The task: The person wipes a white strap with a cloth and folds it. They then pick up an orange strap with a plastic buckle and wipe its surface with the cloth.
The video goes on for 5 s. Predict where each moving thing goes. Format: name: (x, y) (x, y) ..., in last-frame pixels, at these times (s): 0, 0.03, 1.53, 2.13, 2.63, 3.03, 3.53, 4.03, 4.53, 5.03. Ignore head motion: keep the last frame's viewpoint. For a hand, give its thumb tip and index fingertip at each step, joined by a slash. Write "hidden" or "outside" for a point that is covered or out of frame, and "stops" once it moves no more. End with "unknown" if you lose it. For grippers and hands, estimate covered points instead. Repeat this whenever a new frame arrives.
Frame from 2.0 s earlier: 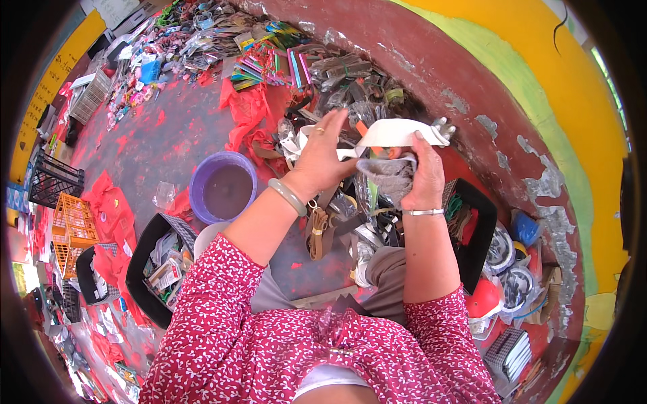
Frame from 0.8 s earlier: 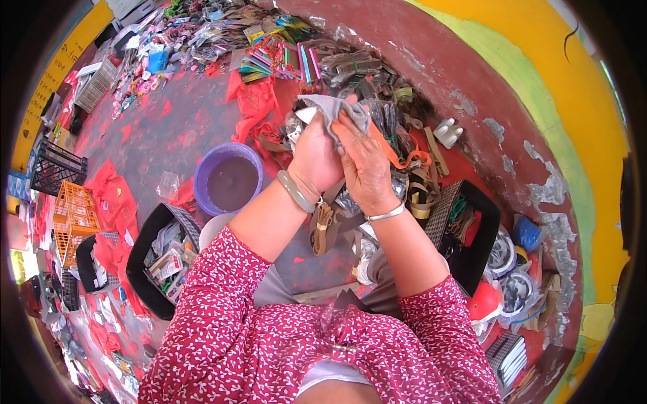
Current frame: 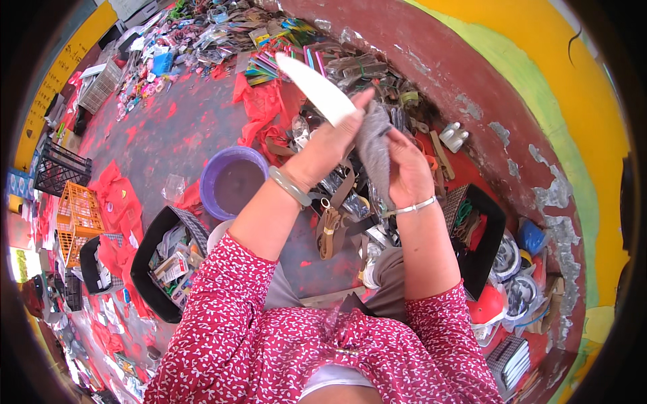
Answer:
white canvas strap with ring buckle: (323, 93) (328, 92) (360, 124) (355, 115) (353, 130) (368, 111) (336, 110) (328, 134) (374, 143) (344, 196)
gray wiping cloth: (374, 146) (371, 151) (392, 151) (405, 158) (400, 154) (375, 179) (370, 174) (365, 189) (410, 198) (388, 173)
left hand: (351, 105)/(365, 90) (360, 112)/(370, 94) (385, 152)/(383, 139) (381, 145)/(380, 134) (358, 108)/(380, 119) (370, 137)/(382, 124) (342, 98)/(377, 118) (301, 81)/(332, 80) (288, 86)/(320, 90) (382, 124)/(393, 130)
right hand: (391, 136)/(378, 122) (384, 140)/(373, 123) (409, 140)/(416, 116) (456, 136)/(433, 120) (398, 130)/(381, 116) (375, 151)/(366, 137) (358, 149)/(349, 135) (346, 178)/(332, 168) (386, 183)/(382, 167) (383, 145)/(381, 130)

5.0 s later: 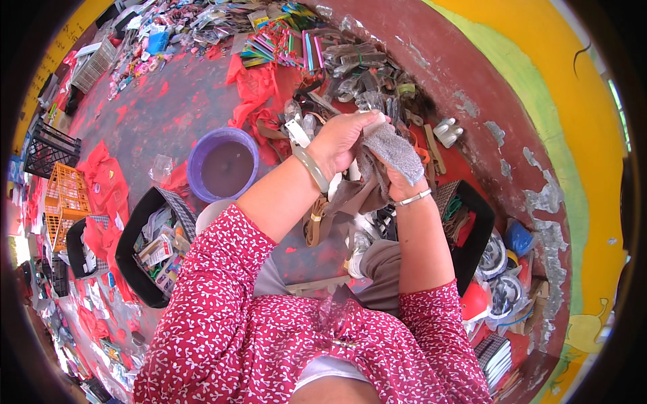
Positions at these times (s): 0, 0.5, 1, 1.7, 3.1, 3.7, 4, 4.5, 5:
white canvas strap with ring buckle: (335, 182) (344, 120) (345, 128) (398, 127) (347, 130) (317, 125) (368, 111) (340, 123) (363, 123)
gray wiping cloth: (381, 162) (368, 175) (399, 198) (414, 162) (417, 202) (397, 151) (389, 156) (391, 190) (391, 178)
left hand: (378, 111)/(389, 119) (337, 79)/(349, 84) (303, 67)/(316, 67) (368, 103)/(386, 137) (290, 70)/(307, 73) (390, 112)/(402, 124) (362, 88)/(377, 95) (306, 64)/(323, 66) (330, 77)/(366, 91)
right hand: (378, 132)/(376, 118) (349, 163)/(344, 150) (373, 202)/(367, 183) (408, 144)/(407, 128) (398, 193)/(395, 176) (385, 138)/(386, 122) (369, 146)/(367, 130) (375, 185)/(365, 172) (380, 162)/(372, 151)

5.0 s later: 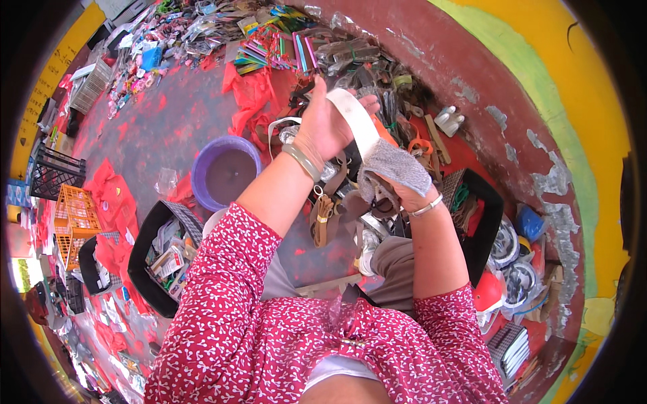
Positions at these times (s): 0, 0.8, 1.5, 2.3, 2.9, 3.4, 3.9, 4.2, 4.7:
white canvas strap with ring buckle: (356, 121) (332, 126) (351, 99) (374, 128) (364, 113) (360, 120) (360, 124) (363, 121) (346, 113)
gray wiping cloth: (389, 174) (388, 144) (379, 151) (430, 125) (410, 148) (399, 153) (401, 152) (402, 151) (400, 157)
left hand: (319, 78)/(357, 87) (355, 104)/(392, 103) (339, 91)/(387, 99) (334, 92)/(393, 103) (367, 108)/(388, 101) (374, 115)/(395, 110) (375, 118)/(396, 112) (376, 119)/(396, 112) (313, 79)/(336, 71)
right hand: (376, 159)/(367, 149) (346, 122)/(369, 100) (354, 133)/(351, 117) (434, 111)/(429, 99) (406, 128)/(392, 118) (382, 130)/(379, 118) (388, 134)/(386, 120) (385, 137)/(385, 120) (396, 136)/(387, 125)

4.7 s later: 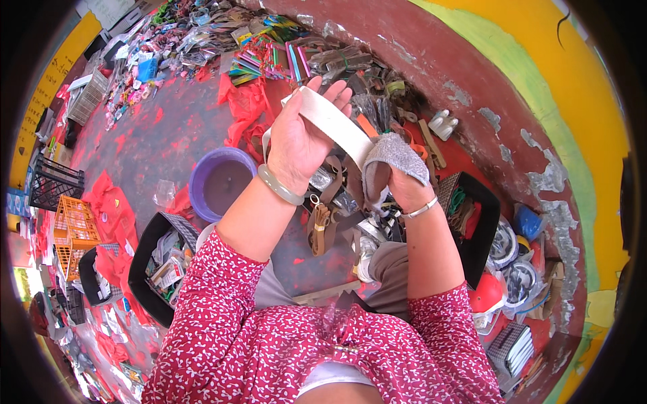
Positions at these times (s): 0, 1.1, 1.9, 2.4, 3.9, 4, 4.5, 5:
white canvas strap with ring buckle: (334, 123) (346, 123) (346, 122) (339, 128) (303, 104) (309, 107) (313, 134) (345, 132)
gray wiping cloth: (389, 164) (383, 156) (378, 155) (364, 176) (393, 152) (405, 146) (381, 158) (405, 145)
left hand: (300, 91)/(322, 82) (338, 107)/(362, 100) (350, 111)/(373, 109) (333, 99)/(356, 105) (261, 81)/(298, 68) (264, 82)/(305, 70) (325, 113)/(374, 115) (346, 117)/(357, 110)
right hand: (384, 143)/(375, 132) (374, 148)/(371, 127) (373, 140)/(368, 123) (347, 168)/(340, 149) (416, 132)/(400, 123) (422, 129)/(407, 121) (394, 130)/(385, 111) (399, 135)/(398, 132)

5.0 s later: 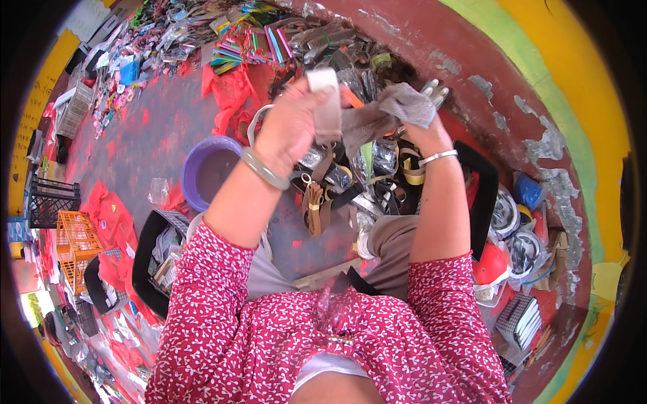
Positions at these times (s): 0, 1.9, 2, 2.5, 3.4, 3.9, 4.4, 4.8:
white canvas strap with ring buckle: (325, 103) (311, 68) (315, 66) (253, 65) (364, 107) (366, 117) (287, 51) (250, 46)
gray wiping cloth: (392, 113) hidden hidden hidden (372, 163) stops
left hand: (325, 88)/(336, 80) (274, 57)/(292, 60) (297, 62)/(326, 72) (235, 39)/(270, 38) (358, 126)/(368, 105) (363, 136)/(369, 119) (291, 58)/(302, 49) (241, 48)/(265, 47)
right hand: (384, 103)/(383, 100) (326, 109)/(314, 106) (332, 104)/(319, 99) (308, 164)/(302, 159) (391, 88)/(383, 85) (388, 88)/(378, 83) (333, 137)/(317, 116) (332, 127)/(336, 135)

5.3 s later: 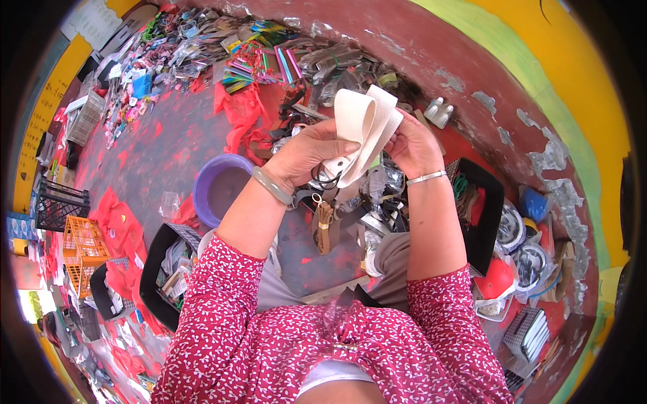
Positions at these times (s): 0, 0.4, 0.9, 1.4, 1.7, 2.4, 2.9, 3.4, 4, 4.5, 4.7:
white canvas strap with ring buckle: (364, 129) (374, 142) (337, 105) (257, 75) (315, 101) (355, 132) (349, 123) (362, 121) (312, 109) (416, 142) (472, 189)
left hand: (354, 146)/(364, 131) (365, 159)/(374, 135) (335, 119)/(341, 109) (249, 82)/(263, 70) (301, 101)/(322, 102) (347, 136)/(361, 127) (351, 132)/(355, 121) (358, 134)/(356, 110) (303, 105)/(317, 101) (365, 127)/(380, 126) (359, 142)/(367, 146)
right hand: (394, 114)/(385, 105) (399, 114)/(392, 104) (387, 113)/(369, 109) (345, 173)/(347, 168) (369, 128)/(362, 136) (387, 118)/(377, 117) (365, 121)/(361, 102) (366, 121)/(361, 110) (322, 130)/(325, 104) (421, 154)/(417, 146) (474, 195)/(474, 195)

